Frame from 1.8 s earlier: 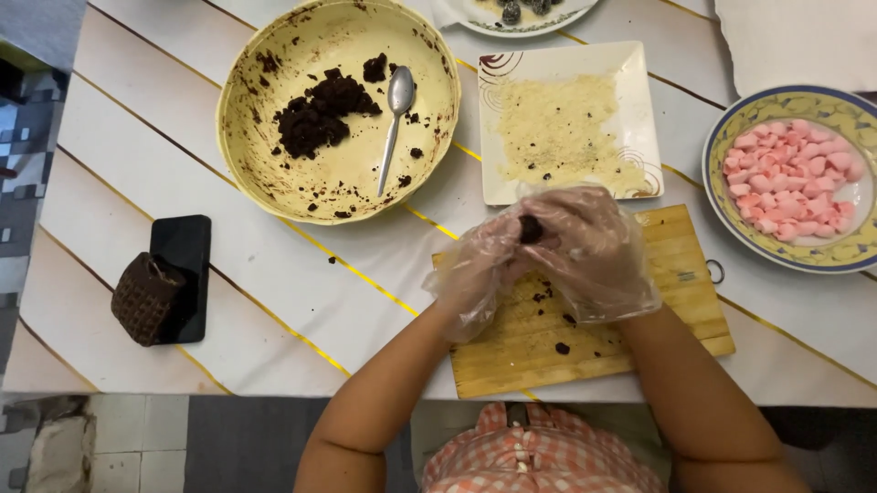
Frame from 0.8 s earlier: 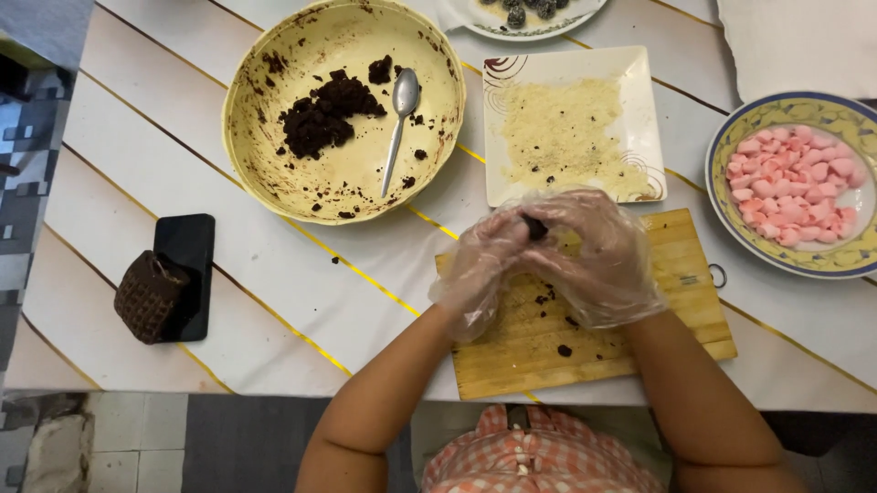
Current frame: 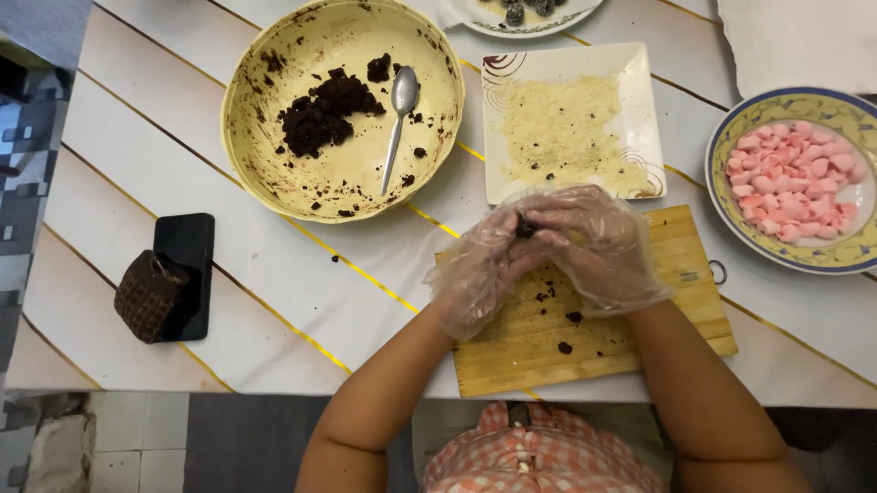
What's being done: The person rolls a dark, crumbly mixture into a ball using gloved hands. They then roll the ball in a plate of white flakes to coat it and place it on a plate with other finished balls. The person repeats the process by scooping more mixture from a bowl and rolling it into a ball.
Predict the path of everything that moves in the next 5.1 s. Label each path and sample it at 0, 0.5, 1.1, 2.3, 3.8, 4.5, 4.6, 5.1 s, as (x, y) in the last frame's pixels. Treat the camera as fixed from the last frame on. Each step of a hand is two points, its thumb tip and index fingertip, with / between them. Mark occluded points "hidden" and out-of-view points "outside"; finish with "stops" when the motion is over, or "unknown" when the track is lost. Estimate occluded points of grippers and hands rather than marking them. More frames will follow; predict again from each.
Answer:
left hand: (510, 212)/(538, 202) (545, 226)/(553, 200) (513, 241)/(527, 228) (524, 231)/(536, 219) (517, 224)/(528, 214) (520, 209)/(541, 204) (519, 204)/(537, 199) (513, 218)/(521, 207)
right hand: (536, 233)/(532, 216) (522, 233)/(526, 199) (532, 231)/(521, 218) (524, 234)/(528, 225) (525, 242)/(522, 220) (523, 241)/(528, 213) (531, 237)/(532, 211) (528, 240)/(521, 214)

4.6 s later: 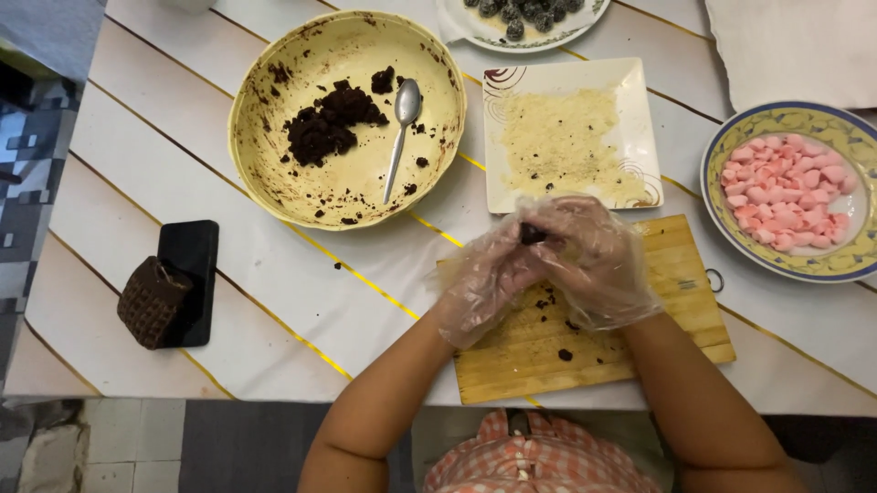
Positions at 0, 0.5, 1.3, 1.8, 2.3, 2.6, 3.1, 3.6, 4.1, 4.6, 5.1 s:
left hand: (520, 210)/(538, 206) (515, 225)/(522, 214) (525, 222)/(525, 201) (525, 225)/(512, 226) (517, 222)/(520, 212) (529, 229)/(528, 209) (534, 232)/(534, 210) (531, 239)/(534, 211) (533, 252)/(520, 226) (531, 239)/(542, 221) (528, 234)/(525, 208)
right hand: (532, 243)/(534, 217) (529, 245)/(523, 220) (522, 248)/(526, 221) (525, 246)/(523, 229) (544, 232)/(537, 211) (529, 252)/(533, 228) (525, 251)/(526, 233) (529, 251)/(531, 230) (512, 249)/(508, 235) (533, 246)/(542, 218) (538, 239)/(530, 225)

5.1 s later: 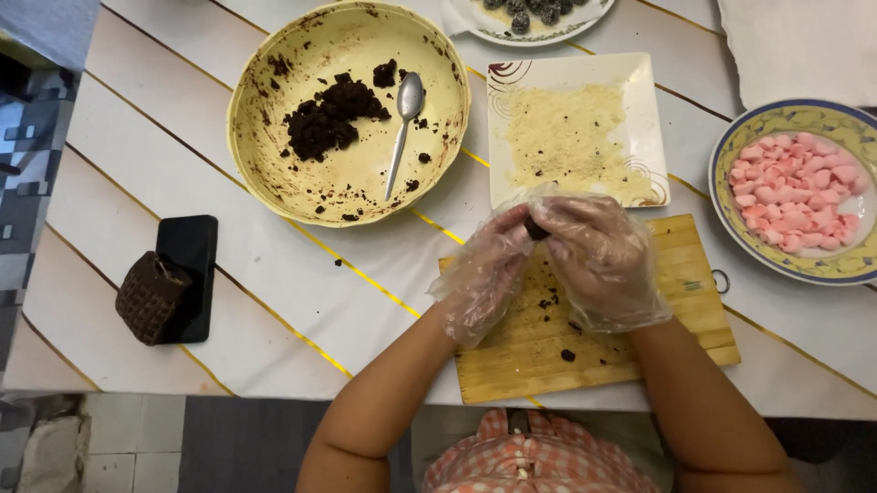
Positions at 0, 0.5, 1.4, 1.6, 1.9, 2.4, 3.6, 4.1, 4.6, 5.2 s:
small dark chocolate dough ball: (536, 229) (536, 241) (536, 262) (536, 270) (561, 301) (543, 285) (547, 279) (520, 253) (528, 233) (536, 232)
left hand: (531, 231)/(529, 204) (535, 234)/(534, 212) (573, 268)/(568, 253) (577, 277)/(574, 265) (608, 320)/(603, 310) (568, 286)/(586, 285) (583, 300)/(586, 291) (499, 222)/(530, 196) (516, 227)/(528, 198) (522, 228)/(532, 207)
right hand: (542, 237)/(534, 222) (528, 246)/(526, 232) (560, 212)/(622, 169) (556, 215)/(629, 168) (574, 199)/(686, 145) (553, 224)/(665, 162) (556, 229)/(695, 160) (515, 267)/(514, 243) (530, 252)/(531, 229) (546, 232)/(548, 207)

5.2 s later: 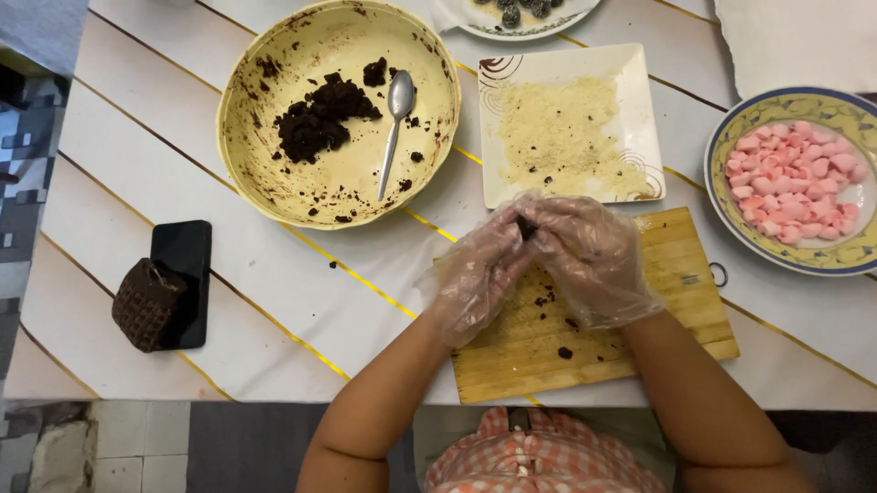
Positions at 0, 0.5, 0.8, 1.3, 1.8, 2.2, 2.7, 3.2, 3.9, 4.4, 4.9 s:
left hand: (513, 223)/(523, 202) (509, 225)/(515, 198) (509, 222)/(514, 198) (510, 224)/(517, 207) (518, 220)/(522, 204) (519, 214)/(530, 194) (500, 219)/(516, 195) (505, 224)/(517, 206) (514, 225)/(505, 207) (515, 227)/(511, 206) (512, 218)/(515, 206)
right hand: (535, 227)/(537, 202) (516, 232)/(524, 224) (527, 253)/(523, 232) (539, 236)/(531, 224) (528, 245)/(534, 223) (520, 251)/(526, 223) (522, 237)/(526, 228) (507, 253)/(523, 218) (524, 236)/(527, 207) (533, 243)/(526, 224) (542, 241)/(536, 235)

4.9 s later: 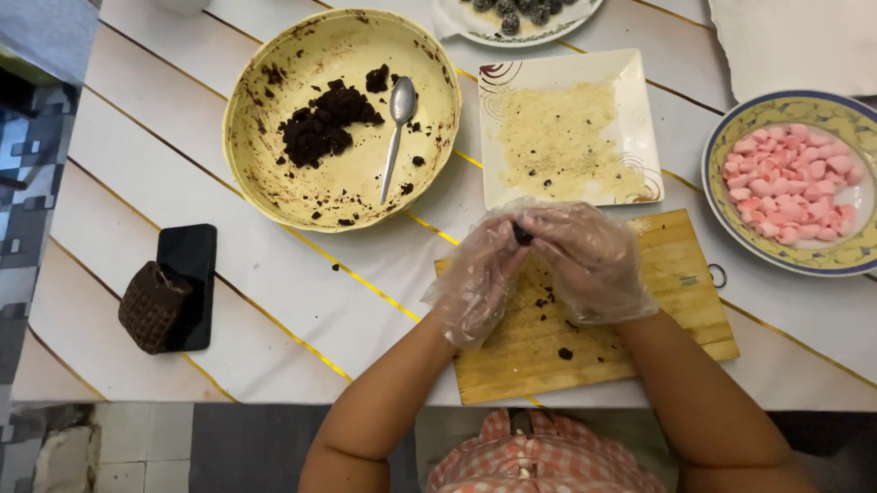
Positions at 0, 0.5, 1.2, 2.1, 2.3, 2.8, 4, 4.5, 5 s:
left hand: (511, 220)/(515, 208) (515, 235)/(518, 219) (514, 234)/(511, 215) (514, 234)/(516, 210) (508, 234)/(513, 218) (519, 230)/(514, 208) (522, 226)/(511, 214) (512, 218)/(515, 211) (523, 233)/(525, 218)
right hand: (541, 241)/(535, 235) (518, 245)/(524, 223) (540, 227)/(527, 217) (532, 243)/(527, 225) (529, 257)/(526, 225) (530, 244)/(523, 227) (549, 242)/(534, 221) (527, 234)/(525, 222) (535, 241)/(529, 236)

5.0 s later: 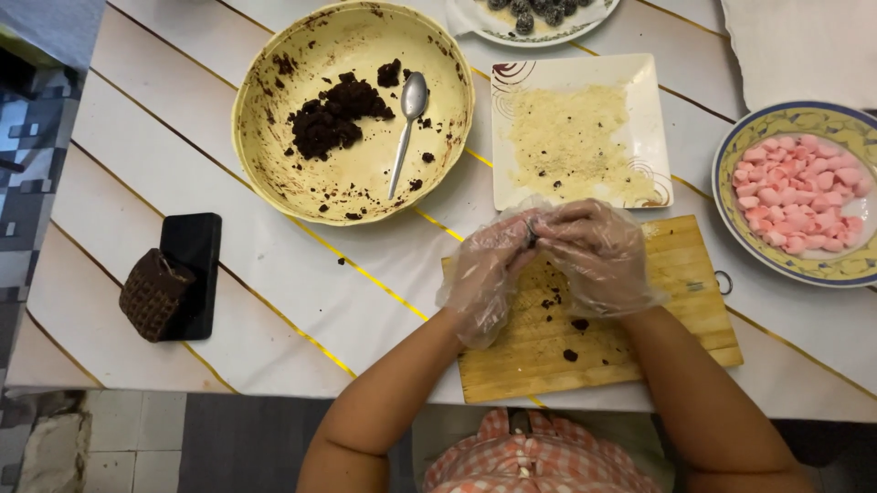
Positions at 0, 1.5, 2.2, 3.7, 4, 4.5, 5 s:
small dark chocolate dough ball: (530, 234) (543, 233) hidden (732, 234) (709, 288) (721, 280) (734, 271)
left hand: (535, 231)/(537, 216) (538, 225)/(538, 207) (531, 230)/(524, 217) (393, 227)/(458, 222) (366, 220)/(410, 198) (393, 208)/(441, 171) (523, 195)/(510, 161)
right hand: (548, 239)/(542, 234) (533, 247)/(543, 207) (540, 247)/(536, 241) (737, 244)/(745, 222) (695, 298)/(697, 276) (715, 276)/(724, 262) (714, 276)/(724, 255)

